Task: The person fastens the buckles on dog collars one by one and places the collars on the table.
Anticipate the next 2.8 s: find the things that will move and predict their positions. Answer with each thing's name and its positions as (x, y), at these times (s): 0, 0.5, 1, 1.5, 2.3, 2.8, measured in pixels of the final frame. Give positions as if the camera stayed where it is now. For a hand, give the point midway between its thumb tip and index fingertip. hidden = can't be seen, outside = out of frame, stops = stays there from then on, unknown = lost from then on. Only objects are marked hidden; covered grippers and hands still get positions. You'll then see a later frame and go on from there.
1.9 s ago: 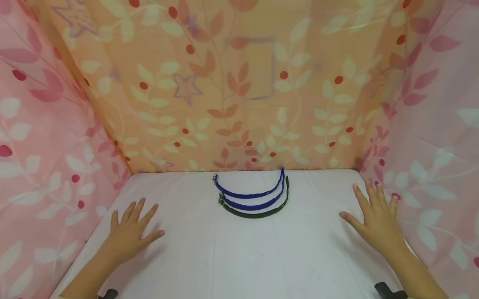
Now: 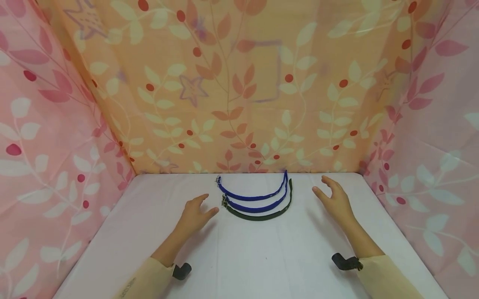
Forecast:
left hand: (211, 203) (221, 205) (226, 203) (226, 205) (225, 205) (222, 200)
right hand: (319, 183) (307, 185) (298, 186) (292, 187) (294, 189) (296, 189)

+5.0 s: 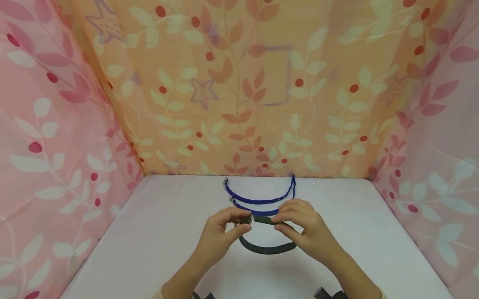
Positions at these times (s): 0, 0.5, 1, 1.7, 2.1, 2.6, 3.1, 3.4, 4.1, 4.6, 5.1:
dark green dog collar: (267, 248) (266, 249) (266, 257) (266, 247) (262, 244) (265, 254) (267, 255) (261, 253) (255, 253) (254, 257) (253, 259)
left hand: (250, 222) (255, 229) (255, 228) (241, 216) (239, 214) (248, 222) (261, 235) (260, 233) (256, 232) (257, 233) (258, 235)
right hand: (273, 227) (265, 231) (259, 231) (265, 227) (265, 227) (261, 233) (270, 224) (273, 221) (276, 221) (278, 226) (276, 233)

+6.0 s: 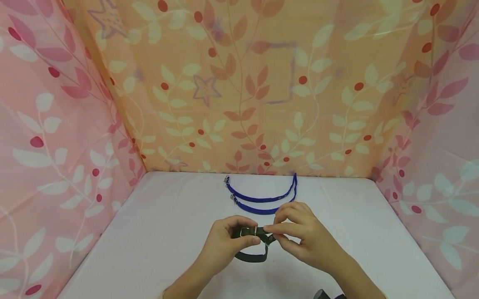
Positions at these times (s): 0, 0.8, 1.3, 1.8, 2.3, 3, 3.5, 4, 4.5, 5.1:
dark green dog collar: (253, 256) (258, 251) (263, 253) (264, 254) (265, 254) (260, 260) (261, 259) (260, 249) stops
left hand: (259, 235) (257, 231) (250, 225) (241, 216) (257, 227) (256, 225) (261, 233) (256, 226) (257, 232) (259, 234)
right hand: (269, 235) (263, 231) (267, 230) (268, 227) (271, 221) (268, 226) (270, 224) (268, 225) (266, 228) (273, 234)

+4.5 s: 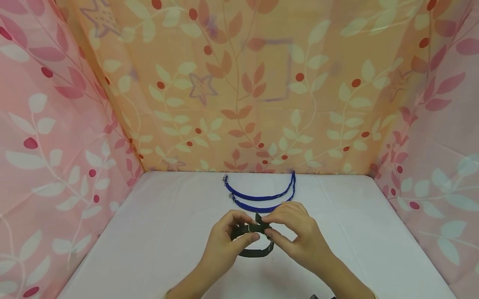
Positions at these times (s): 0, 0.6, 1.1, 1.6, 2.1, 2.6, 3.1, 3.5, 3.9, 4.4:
dark green dog collar: (256, 252) (256, 250) (255, 260) (254, 255) (256, 253) (253, 242) (256, 230) (257, 223) (260, 222) (261, 226)
left hand: (255, 230) (257, 233) (259, 236) (257, 233) (255, 230) (244, 222) (239, 221) (237, 219) (239, 212) (242, 216)
right hand: (264, 227) (270, 233) (275, 237) (266, 233) (266, 232) (269, 237) (274, 229) (277, 228) (280, 232) (280, 241)

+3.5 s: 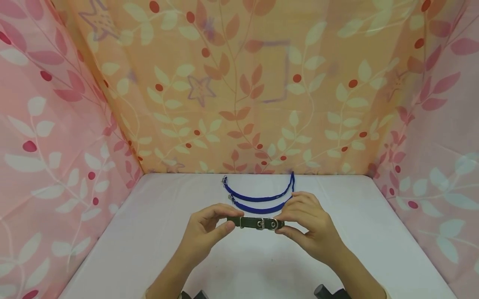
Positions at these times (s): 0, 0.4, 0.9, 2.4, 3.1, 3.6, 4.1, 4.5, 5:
dark green dog collar: (255, 223) (257, 223) (259, 227) (224, 212) (205, 212) (202, 214) stops
left hand: (235, 220) (238, 213) (241, 217) (206, 210) (190, 214) (187, 214) (188, 214) (188, 216) (187, 217)
right hand: (275, 228) (278, 232) (278, 241) (240, 209) (218, 209) (214, 212) (213, 213) (211, 215) (213, 217)

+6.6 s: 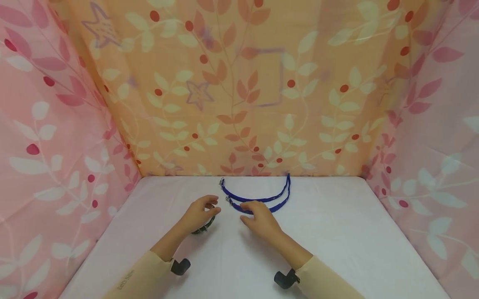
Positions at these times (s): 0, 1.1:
left hand: (218, 205) (229, 199)
right hand: (239, 213) (286, 188)

